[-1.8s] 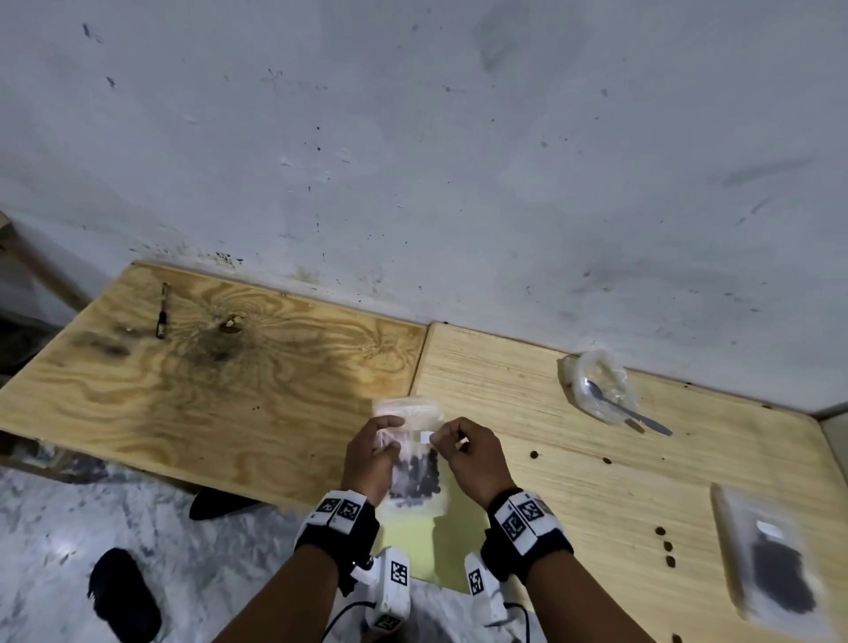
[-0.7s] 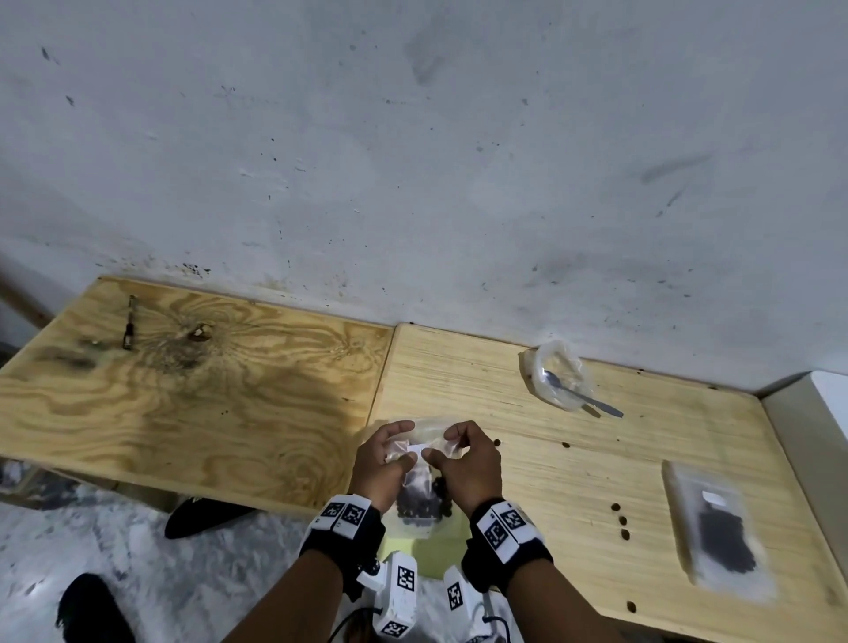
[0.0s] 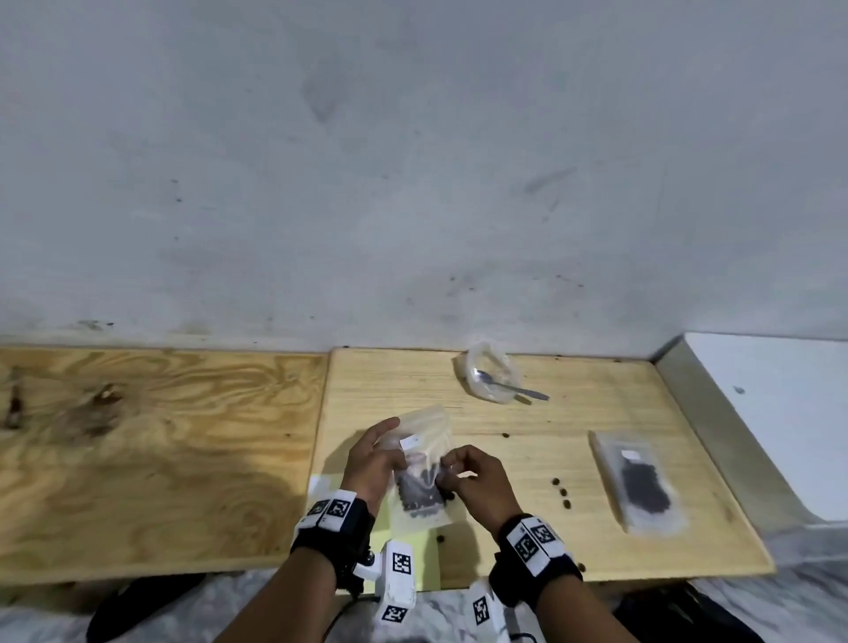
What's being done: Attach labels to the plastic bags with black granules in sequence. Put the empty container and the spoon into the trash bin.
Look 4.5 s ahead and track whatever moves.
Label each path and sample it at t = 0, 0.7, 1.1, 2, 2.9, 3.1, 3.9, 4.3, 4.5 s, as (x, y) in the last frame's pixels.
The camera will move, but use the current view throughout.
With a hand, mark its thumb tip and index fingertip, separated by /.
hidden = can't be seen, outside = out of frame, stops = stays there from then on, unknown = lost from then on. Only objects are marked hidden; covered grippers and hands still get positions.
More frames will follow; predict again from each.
clear plastic bag of black granules: (419, 471) (627, 475) (627, 476) (642, 477) stops
translucent plastic container: (492, 373) (492, 373) (492, 373) (490, 371) (484, 375) (484, 372) (468, 368) (462, 378) (461, 377)
metal spoon: (510, 387) (510, 387) (510, 387) (508, 383) (550, 377) (546, 377) (549, 384) stops
left hand: (404, 466)/(403, 425) (632, 475)/(609, 454) (637, 465)/(628, 451) (483, 371)/(488, 358) (489, 378)/(470, 362) (495, 375)/(468, 362) (481, 371)/(464, 376) (477, 382)/(462, 388) (478, 383)/(462, 389)
right hand: (444, 486)/(445, 473) (653, 476)/(655, 475) (648, 480)/(657, 470) (531, 387)/(537, 390) (572, 391)/(565, 400) (567, 394)/(559, 404) (561, 437)/(561, 438) (562, 475)/(554, 475) (561, 458)/(563, 468)

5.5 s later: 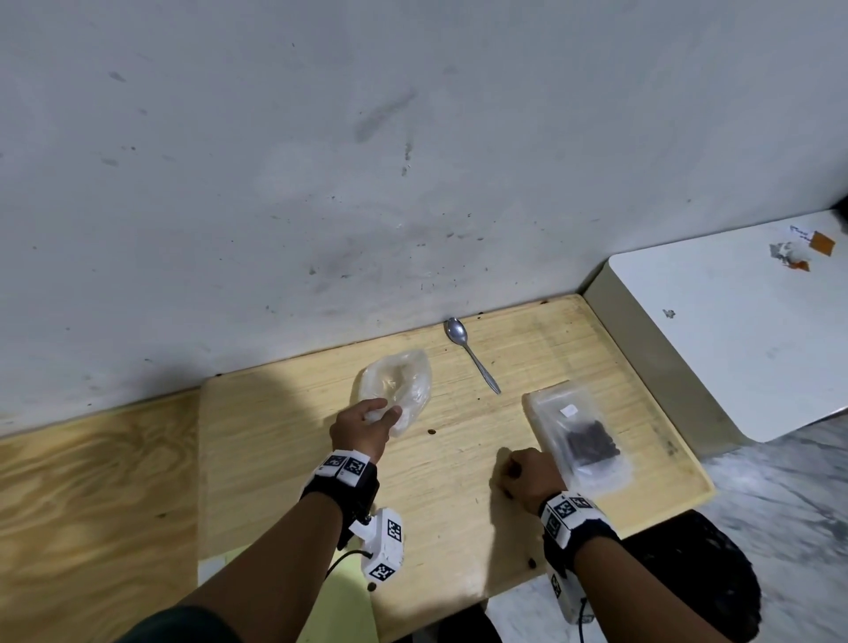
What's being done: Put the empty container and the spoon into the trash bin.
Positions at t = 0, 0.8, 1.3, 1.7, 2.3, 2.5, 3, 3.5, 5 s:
translucent plastic container: (396, 386) (442, 411) (444, 445) (446, 457) (415, 432) (411, 429) (352, 401) (327, 390) (288, 387)
left hand: (405, 408)/(392, 402) (447, 435)/(432, 431) (452, 468)/(437, 467) (454, 480)/(440, 476) (424, 455)/(406, 453) (420, 450)/(406, 449) (360, 420)/(349, 421) (334, 411)/(323, 409) (303, 402)/(290, 408)
right hand: (500, 476)/(506, 476) (538, 552)/(544, 555) (528, 561)/(538, 569) (567, 536)/(571, 542) (506, 495)/(513, 493) (516, 482)/(516, 492) (459, 437)/(469, 449) (433, 433)/(430, 424) (368, 397)/(372, 398)

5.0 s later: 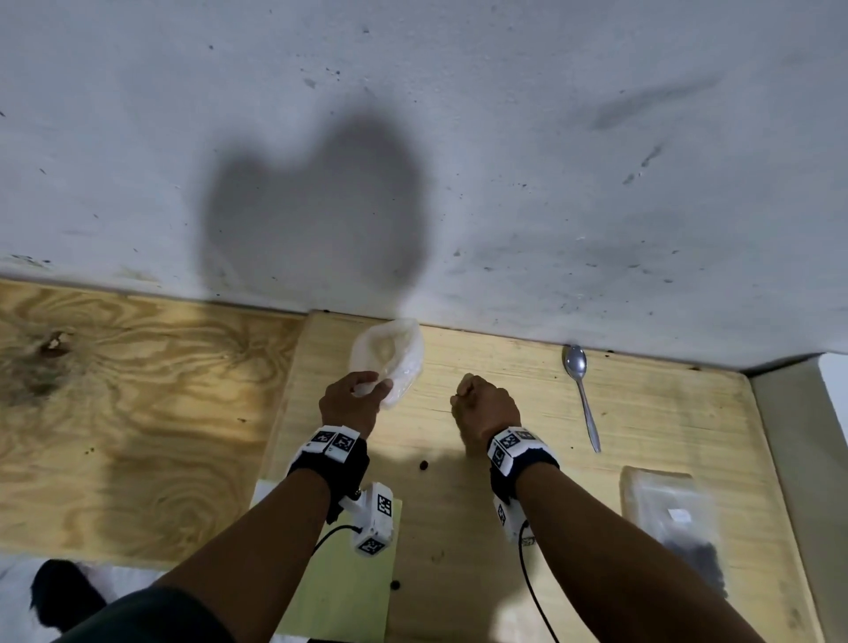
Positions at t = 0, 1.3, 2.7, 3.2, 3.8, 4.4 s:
translucent plastic container: (387, 358) (362, 387) (303, 561) (287, 550) (290, 522) (338, 539)
left hand: (395, 379)/(381, 378) (366, 412)/(353, 408) (313, 592)/(297, 587) (290, 583)/(277, 577) (290, 553)/(274, 549) (334, 573)/(325, 559)
right hand: (457, 396)/(461, 398) (430, 454)/(426, 464) outside (386, 606)/(388, 588) (419, 577)/(404, 598) (421, 593)/(442, 642)

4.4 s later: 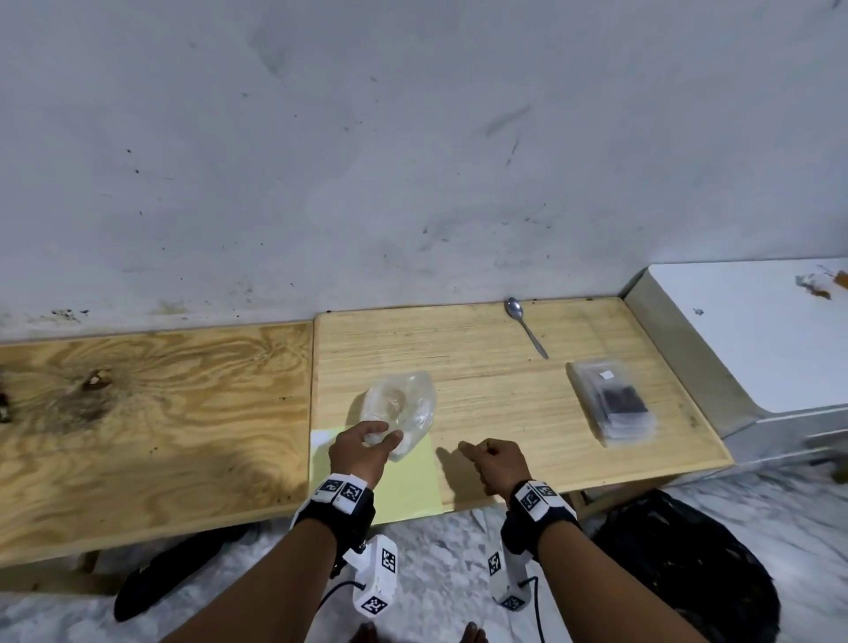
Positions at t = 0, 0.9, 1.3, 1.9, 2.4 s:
translucent plastic container: (399, 408) (711, 500) (801, 524) (806, 517) (759, 531)
left hand: (403, 430)/(393, 427) (704, 520)/(688, 508) (797, 541)/(778, 530) (813, 531)/(783, 528) (767, 545)/(744, 538)
right hand: (462, 444)/(485, 461) (724, 570)/(756, 594) (820, 601)/(826, 608) (812, 581)/(824, 588) (762, 571)/(771, 573)

